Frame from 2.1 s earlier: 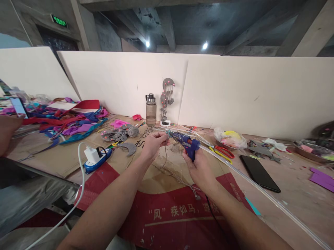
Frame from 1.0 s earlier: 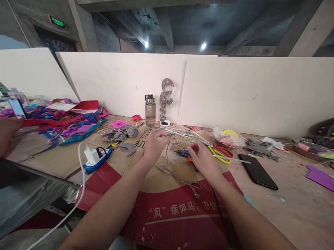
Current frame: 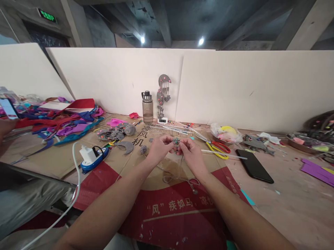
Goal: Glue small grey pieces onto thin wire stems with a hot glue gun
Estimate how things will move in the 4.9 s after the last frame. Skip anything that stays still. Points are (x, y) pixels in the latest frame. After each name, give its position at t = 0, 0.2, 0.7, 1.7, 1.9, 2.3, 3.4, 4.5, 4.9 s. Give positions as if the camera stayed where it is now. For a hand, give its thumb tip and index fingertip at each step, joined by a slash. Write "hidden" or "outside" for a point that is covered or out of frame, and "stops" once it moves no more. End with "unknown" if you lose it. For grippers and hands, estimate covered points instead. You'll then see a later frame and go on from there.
small grey piece on a thin strand: (176, 142) (177, 142) (177, 141) (177, 142) (177, 141) (177, 142) (180, 149) (161, 128) (153, 124)
left hand: (177, 143)/(175, 142) (180, 143)/(176, 142) (179, 143)/(176, 144) (176, 142)/(176, 143) (175, 142)/(175, 143) (176, 143)/(176, 144) (179, 150)/(180, 150) (162, 128)/(161, 129) (153, 125)/(152, 124)
right hand: (180, 143)/(180, 146) (181, 143)/(180, 143) (181, 144)/(181, 142) (179, 143)/(179, 145) (179, 143)/(179, 147) (179, 143)/(180, 148) (182, 148)/(179, 152) (174, 155)/(169, 158) (174, 160)/(171, 161)

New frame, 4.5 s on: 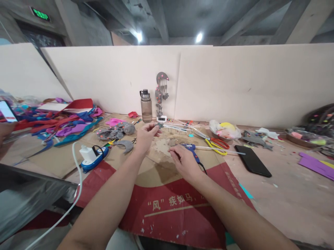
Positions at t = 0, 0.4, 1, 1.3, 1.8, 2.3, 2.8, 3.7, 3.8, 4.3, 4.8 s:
blue hot glue gun: (190, 149) (190, 149) (187, 145) (192, 132) (185, 135) (183, 137) (184, 137) (188, 134) (190, 134) (198, 150) (198, 150)
small grey piece on a thin strand: (160, 126) (152, 122) (154, 123) (158, 126) (163, 128) (164, 130) (165, 129) (163, 128) (162, 127) (166, 128) (169, 131)
left hand: (161, 126)/(160, 127) (152, 123)/(151, 123) (154, 123)/(153, 124) (159, 126)/(157, 128) (163, 129)/(162, 130) (166, 130)/(164, 132) (166, 130)/(164, 132) (164, 128)/(161, 130) (163, 128)/(161, 130) (165, 131)/(166, 131) (168, 133)/(168, 134)
right hand: (173, 152)/(168, 155) (173, 157)/(171, 158) (188, 152)/(190, 153) (187, 143)/(190, 138) (183, 147)/(184, 138) (182, 147)/(181, 141) (182, 147)/(182, 140) (186, 145)/(186, 139) (188, 145)/(188, 143) (190, 143)/(192, 145) (170, 134)/(172, 134)

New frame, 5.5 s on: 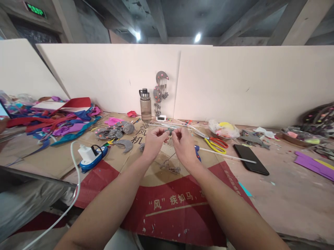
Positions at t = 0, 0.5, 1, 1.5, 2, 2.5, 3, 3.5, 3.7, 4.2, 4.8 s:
blue hot glue gun: (197, 150) (197, 150) (197, 150) (197, 150) (197, 150) (197, 150) (197, 150) (197, 150) (194, 147) (189, 141) (181, 132)
small grey piece on a thin strand: (170, 131) (170, 132) (177, 134) (172, 139) (171, 137) (173, 138) (170, 136) (141, 119) (149, 121) (158, 124) (157, 124)
left hand: (171, 132)/(169, 134) (170, 134)/(169, 135) (176, 137)/(176, 136) (172, 142)/(173, 140) (170, 140)/(170, 141) (174, 140)/(171, 140) (172, 136)/(168, 138) (142, 118)/(141, 121) (150, 120)/(148, 121) (159, 123)/(157, 126) (159, 124)/(156, 127)
right hand: (174, 133)/(174, 135) (175, 134)/(176, 134) (180, 135)/(181, 138) (176, 139)/(174, 140) (176, 139)/(172, 136) (177, 138)/(176, 141) (175, 138)/(174, 136) (170, 141)/(167, 145) (181, 147)/(181, 154) unknown

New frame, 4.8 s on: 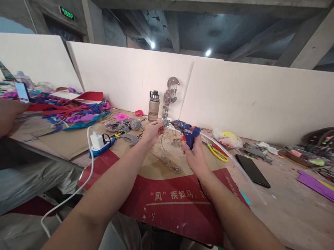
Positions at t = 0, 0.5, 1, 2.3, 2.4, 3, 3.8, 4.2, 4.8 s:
blue hot glue gun: (189, 131) (187, 133) (186, 133) (193, 146) (193, 147) (200, 151) stops
small grey piece on a thin strand: (166, 122) (169, 124) (169, 125) (169, 125) (171, 126) (175, 129) (178, 131) stops
left hand: (168, 122)/(164, 125) (170, 125)/(167, 127) (171, 124)/(167, 127) (171, 125)/(168, 127) (172, 127)/(169, 128) (173, 131)/(173, 131) (178, 133)/(176, 134) (176, 133)/(175, 133) (174, 135)/(174, 135)

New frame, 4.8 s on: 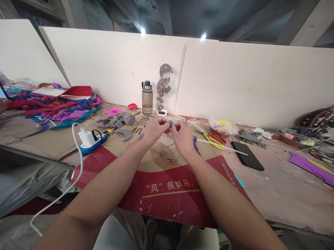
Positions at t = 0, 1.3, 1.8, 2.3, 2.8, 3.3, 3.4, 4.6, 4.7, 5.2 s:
blue hot glue gun: (195, 142) (195, 142) (195, 142) (195, 142) (186, 139) (184, 115) (184, 117) (177, 123) stops
small grey piece on a thin strand: (171, 122) (171, 125) (158, 116) (146, 107) (152, 110) (155, 113) (154, 113) (161, 116) stops
left hand: (168, 126)/(168, 126) (169, 128)/(168, 128) (158, 116)/(157, 117) (145, 107)/(144, 108) (152, 109)/(151, 111) (155, 112)/(153, 114) (155, 113)/(154, 114) (162, 115)/(158, 118) stops
right hand: (173, 125)/(173, 129) (174, 128)/(174, 125) (171, 129)/(170, 132) (167, 131)/(167, 139) (187, 145)/(188, 146) (177, 126)/(181, 122) (177, 126)/(179, 123) (175, 131)/(175, 127) stops

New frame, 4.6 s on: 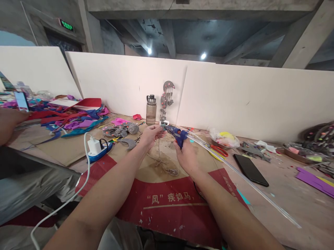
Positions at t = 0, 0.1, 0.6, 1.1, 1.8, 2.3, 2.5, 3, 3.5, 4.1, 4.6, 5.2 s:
blue hot glue gun: (178, 135) (179, 135) (178, 135) (185, 141) (195, 149) stops
small grey piece on a thin strand: (163, 127) (163, 127) (163, 126) (160, 125) (171, 132) (175, 134) (176, 135) (176, 136) (175, 136) (174, 136) (178, 138) (175, 140)
left hand: (165, 127)/(161, 129) (165, 126)/(161, 129) (165, 126)/(161, 129) (162, 125)/(157, 128) (170, 134)/(167, 134) (175, 137)/(172, 136) (177, 138)/(174, 138) (177, 137)/(174, 138) (176, 138)/(173, 138) (174, 138)/(172, 139) (179, 142)/(178, 141) (173, 142)/(173, 143)

